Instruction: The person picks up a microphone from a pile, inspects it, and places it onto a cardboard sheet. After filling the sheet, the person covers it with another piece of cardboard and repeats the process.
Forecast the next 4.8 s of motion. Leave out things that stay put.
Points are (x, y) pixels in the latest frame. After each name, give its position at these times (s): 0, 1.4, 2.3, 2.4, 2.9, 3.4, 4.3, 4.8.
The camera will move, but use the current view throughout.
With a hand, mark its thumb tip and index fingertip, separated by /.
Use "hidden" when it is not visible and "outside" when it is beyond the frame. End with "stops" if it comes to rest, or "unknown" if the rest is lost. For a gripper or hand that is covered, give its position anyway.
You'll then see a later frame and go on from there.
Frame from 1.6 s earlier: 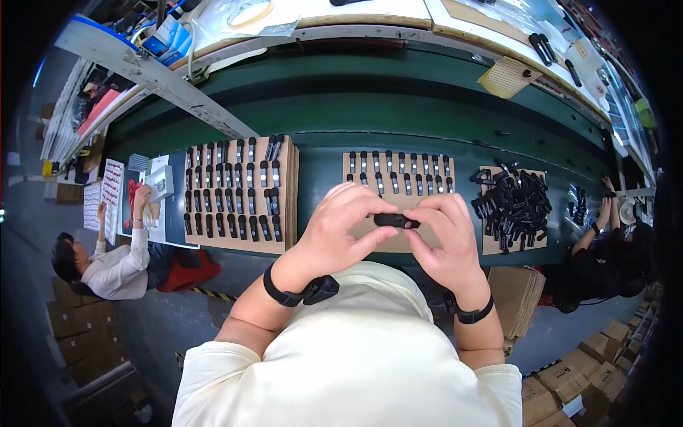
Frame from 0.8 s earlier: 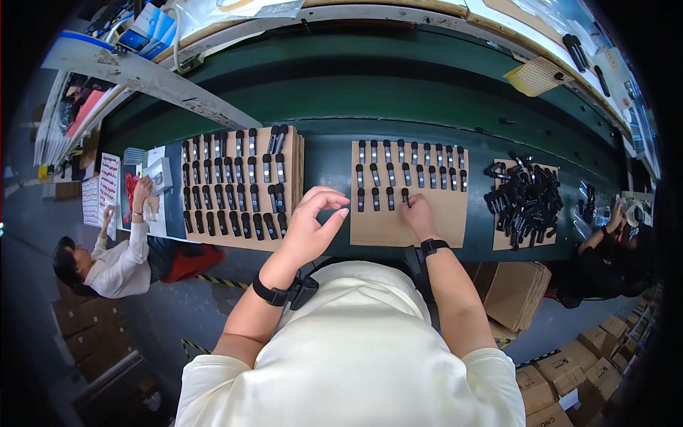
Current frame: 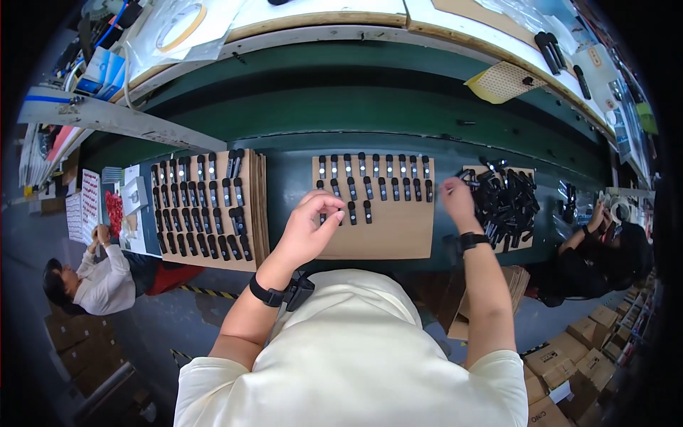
small black microphone: hidden (422, 207) (390, 264) (389, 266) (382, 255) (393, 213) (384, 211) (384, 211)
small black microphone: (466, 123) (466, 123) (466, 123) (466, 123) (466, 123) (466, 123) (466, 123) (380, 109)
left hand: (339, 216)/(341, 205) (409, 217)/(410, 200) (377, 271)/(383, 255) (375, 272)/(381, 257) (371, 267)/(372, 244) (343, 216)/(343, 199) (349, 158)/(347, 152) (366, 121)/(360, 114)
right hand: (441, 187)/(444, 184) (421, 218)/(430, 205) (396, 271)/(404, 258) (396, 272)/(402, 258) (391, 268)/(397, 252) (391, 221)/(397, 218) (385, 219)/(392, 216) (428, 244)/(430, 242)

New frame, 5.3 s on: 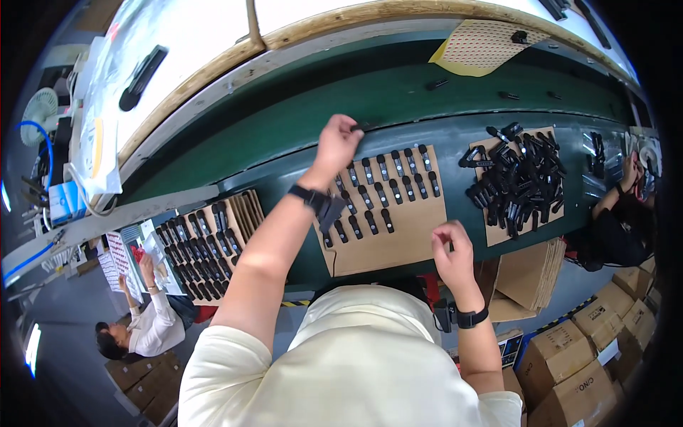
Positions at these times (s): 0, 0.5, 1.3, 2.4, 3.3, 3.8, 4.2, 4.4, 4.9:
small black microphone: (360, 128) (363, 283) (344, 336) (404, 211) (401, 216) stops
small black microphone: (438, 84) (438, 84) (438, 84) (438, 84) (359, 97) (366, 124) (369, 281) (360, 317) (360, 333)
left hand: (361, 134)/(352, 125) (355, 280)/(349, 259) (345, 315)/(336, 300) (328, 237)/(327, 226) (357, 107)/(349, 101) (364, 129)/(359, 124) (360, 266)/(359, 252) (355, 296)/(352, 283) (355, 316)/(349, 308)
right hand: (436, 237)/(437, 233) (373, 275)/(369, 260) (363, 314)/(360, 304) (405, 213)/(412, 209) (441, 234)/(442, 229) (435, 230)/(439, 219) (376, 269)/(377, 248) (371, 292)/(369, 281) (368, 311)/(372, 292)

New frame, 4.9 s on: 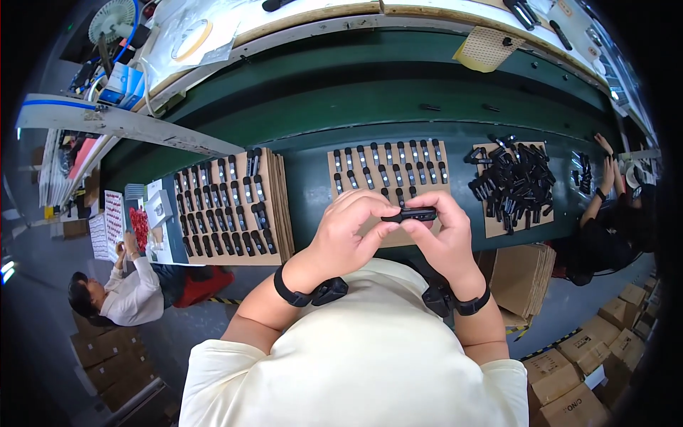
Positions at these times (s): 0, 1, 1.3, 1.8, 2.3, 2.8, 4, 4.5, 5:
small black microphone: (409, 215) (409, 215) (440, 188) (427, 195) stops
small black microphone: (430, 107) (430, 107) (430, 107) (430, 107) (430, 107) (374, 114) (409, 198) (404, 207) (407, 205)
left hand: (392, 226)/(389, 212) (392, 220)/(398, 204) (375, 201)/(378, 189) (352, 188)/(353, 180) (367, 137)/(368, 134) (368, 117)/(366, 111) (388, 205)/(391, 189) (389, 216)/(388, 196) (394, 215)/(398, 194)
right hand: (404, 222)/(408, 205) (418, 221)/(419, 202) (441, 197)/(447, 191) (426, 204)/(432, 203) (425, 205)/(431, 203) (438, 213)/(442, 214) (404, 208)/(409, 188) (406, 221)/(411, 199) (415, 214)/(416, 196)

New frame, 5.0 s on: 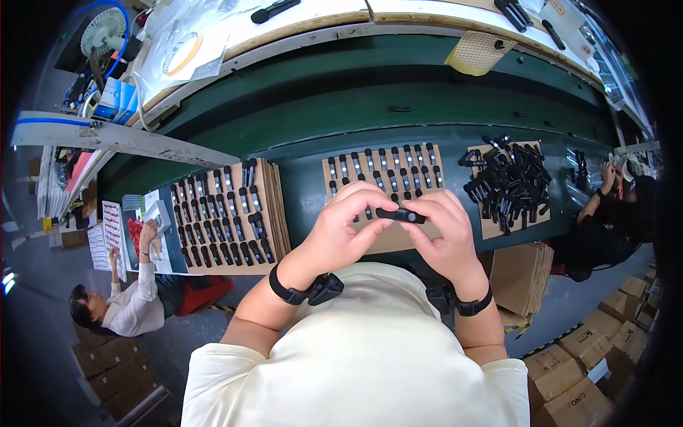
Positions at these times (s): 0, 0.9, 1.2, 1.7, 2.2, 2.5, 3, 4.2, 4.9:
small black microphone: (400, 216) (432, 200) stops
small black microphone: (399, 109) (399, 109) (399, 109) (366, 100) (376, 105) (399, 124) (412, 189) (443, 199) (440, 196)
left hand: (388, 224)/(391, 204) (354, 186)/(354, 179) (354, 158)/(355, 153) (357, 121)/(354, 117) (367, 132)/(363, 126) (381, 174)/(379, 163) (389, 211)/(387, 201) (358, 194)/(360, 185) (327, 118)/(326, 114)
right hand: (409, 223)/(410, 205) (430, 209)/(435, 206) (428, 211)/(434, 207) (443, 221)/(448, 214) (433, 192)/(435, 181) (400, 177)/(404, 153) (401, 216)/(406, 198) (441, 210)/(445, 208) (449, 193)/(456, 185)

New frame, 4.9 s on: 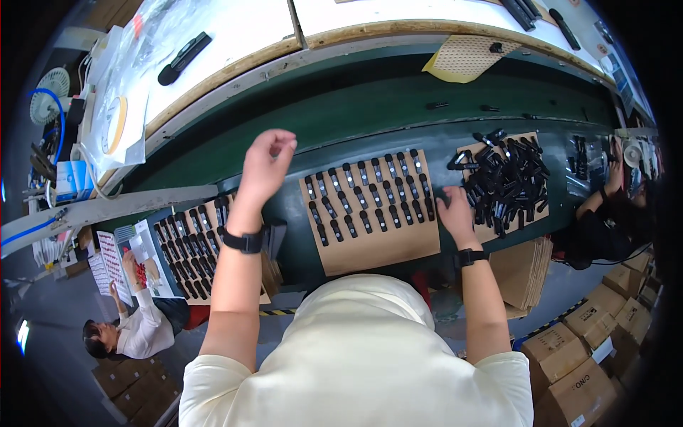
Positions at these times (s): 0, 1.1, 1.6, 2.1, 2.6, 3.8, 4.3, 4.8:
small black microphone: hidden hidden (346, 194) (364, 279) (367, 296) (337, 252) stops
small black microphone: (437, 105) hidden (439, 185) (411, 311) (409, 334) (405, 280) (413, 278) (401, 275)
left hand: (293, 146)/(292, 140) (323, 116)/(323, 111) (333, 198)/(332, 180) (357, 298)/(355, 280) (358, 318)/(354, 312) (333, 254)/(330, 250) (335, 250)/(331, 248) (331, 249)/(325, 247)
right hand: (440, 200)/(446, 190) (454, 159)/(457, 149) (424, 202)/(424, 177) (375, 301)/(377, 279) (377, 322)/(379, 299) (402, 268)/(400, 261) (409, 267)/(408, 262) (406, 272)/(405, 263)

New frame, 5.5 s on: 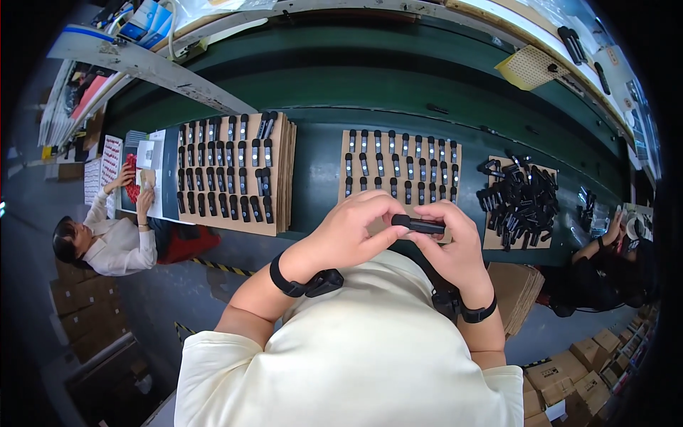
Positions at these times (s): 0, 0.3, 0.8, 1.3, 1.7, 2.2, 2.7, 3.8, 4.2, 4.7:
small black microphone: (418, 224) (413, 224) (410, 224) (407, 220) (379, 216) (363, 216) (360, 216) hidden hidden hidden
small black microphone: (438, 108) (438, 108) (438, 108) (438, 108) (438, 108) (438, 108) (438, 108) (436, 161) (439, 212) (430, 215)
left hand: (399, 234)/(398, 223) (397, 236)/(405, 213) (393, 231)/(402, 213) (391, 229)/(392, 208) (362, 184)/(360, 177) (346, 146)/(344, 144) (360, 115)/(357, 112) (388, 182)/(388, 173) (389, 213)/(388, 198) (389, 210)/(390, 194)
right hand: (411, 234)/(419, 214) (413, 235)/(418, 215) (411, 234)/(416, 214) (413, 228)/(419, 213) (381, 227)/(388, 221) (359, 222)/(368, 222) (365, 226)/(370, 221) (408, 195)/(419, 170) (403, 216)/(412, 200) (411, 220)/(416, 199)

